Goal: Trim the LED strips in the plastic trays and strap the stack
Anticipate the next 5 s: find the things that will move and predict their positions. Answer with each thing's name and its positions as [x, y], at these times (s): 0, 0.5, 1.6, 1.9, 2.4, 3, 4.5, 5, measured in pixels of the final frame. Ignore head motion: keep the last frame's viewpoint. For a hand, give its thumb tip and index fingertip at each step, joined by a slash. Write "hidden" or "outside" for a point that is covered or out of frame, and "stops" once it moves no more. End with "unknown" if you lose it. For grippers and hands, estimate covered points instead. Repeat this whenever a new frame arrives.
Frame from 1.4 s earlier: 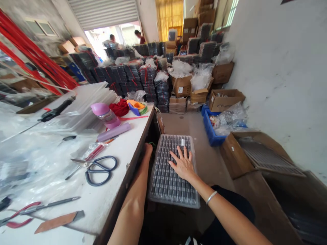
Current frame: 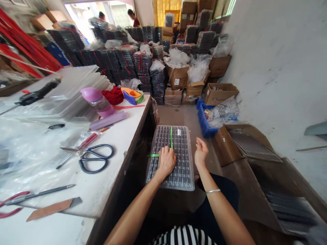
green plastic strap: [171, 145] [171, 147] [171, 147] [173, 147] [190, 155] [170, 141] [169, 161] [173, 157]
left hand: [174, 152]/[173, 153] [176, 153]/[174, 154] [174, 154]/[171, 157] [177, 157]/[172, 162] [179, 156]/[172, 152] [175, 156]/[171, 148] [173, 151]/[174, 148] [172, 159]/[176, 156]
right hand: [194, 143]/[192, 139] [193, 140]/[191, 139] [179, 150]/[178, 151] [177, 151]/[176, 150] [220, 130]/[219, 135] [165, 137]/[166, 137] [162, 210]/[157, 206] unknown

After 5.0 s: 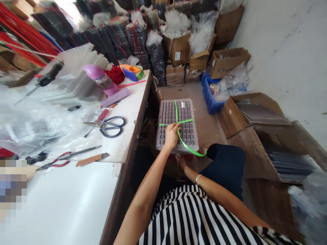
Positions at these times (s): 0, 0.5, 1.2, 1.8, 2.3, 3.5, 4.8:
green plastic strap: [178, 125] [178, 119] [179, 117] [179, 120] [179, 119] [180, 120] [185, 119]
left hand: [177, 127]/[180, 124] [177, 120]/[178, 116] [184, 129]/[184, 135] [192, 134]/[190, 140] [191, 136]/[192, 136] [184, 130]/[187, 124] [186, 119]/[184, 115]

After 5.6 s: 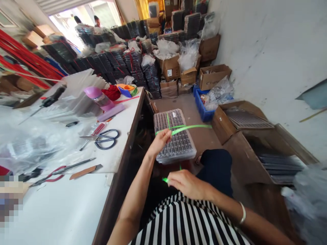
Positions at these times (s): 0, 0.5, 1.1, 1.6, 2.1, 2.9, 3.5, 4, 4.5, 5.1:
green plastic strap: [174, 130] [169, 137] [170, 133] stops
left hand: [172, 130]/[171, 138] [177, 150]/[173, 158] [182, 155]/[180, 156] [177, 154]/[179, 160] [173, 152]/[176, 157] [178, 143]/[178, 149] [177, 142]/[178, 149] [177, 142]/[177, 149] [176, 147]/[177, 149] [176, 154]/[177, 155]
right hand: [169, 182]/[172, 189] [173, 140]/[171, 140] [176, 162]/[177, 165] [180, 165]/[176, 166] [179, 160]/[176, 161] [176, 167]/[173, 164] [187, 163]/[182, 161] [177, 157]/[175, 161] [178, 156]/[176, 161] [180, 150]/[178, 151]

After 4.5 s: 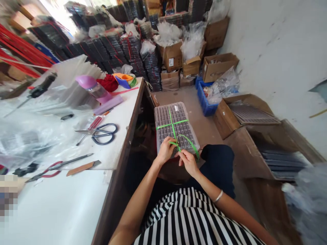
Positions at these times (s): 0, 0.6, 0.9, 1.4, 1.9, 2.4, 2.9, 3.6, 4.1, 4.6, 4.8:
left hand: [177, 143]/[178, 144] [177, 150]/[179, 151] [175, 149]/[180, 148] [174, 150]/[178, 150] [177, 148]/[176, 153] [179, 153]/[177, 157] [170, 153]/[170, 157] [179, 148]/[182, 152] [174, 156]/[172, 155] [174, 154]/[175, 156] [177, 155]/[177, 158]
right hand: [179, 152]/[177, 157] [182, 145]/[180, 147] [178, 150]/[177, 152] [178, 151]/[179, 155] [183, 152]/[185, 151] [186, 155]/[184, 156] [187, 157]/[186, 162] [184, 169]/[184, 176] [186, 158]/[183, 154] [181, 152]/[180, 154] [181, 152]/[181, 154]

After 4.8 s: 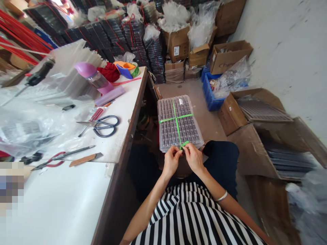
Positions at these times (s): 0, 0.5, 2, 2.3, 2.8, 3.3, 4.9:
green plastic strap: [177, 120] [177, 121] [176, 122] [176, 122] [177, 121] [176, 121] [168, 118]
dark-handled scissors: [100, 125] [100, 125] [100, 125] [100, 125] [100, 125] [100, 125] [164, 147]
left hand: [180, 150]/[179, 152] [181, 149]/[181, 153] [179, 146]/[184, 145] [179, 144]/[184, 144] [181, 146]/[182, 146] [180, 153]/[181, 156] [165, 142]/[165, 141]
right hand: [184, 147]/[184, 149] [185, 146]/[185, 149] [185, 146]/[182, 146] [186, 146]/[181, 143] [185, 142]/[180, 140] [185, 138]/[179, 137] [159, 160]/[161, 138]

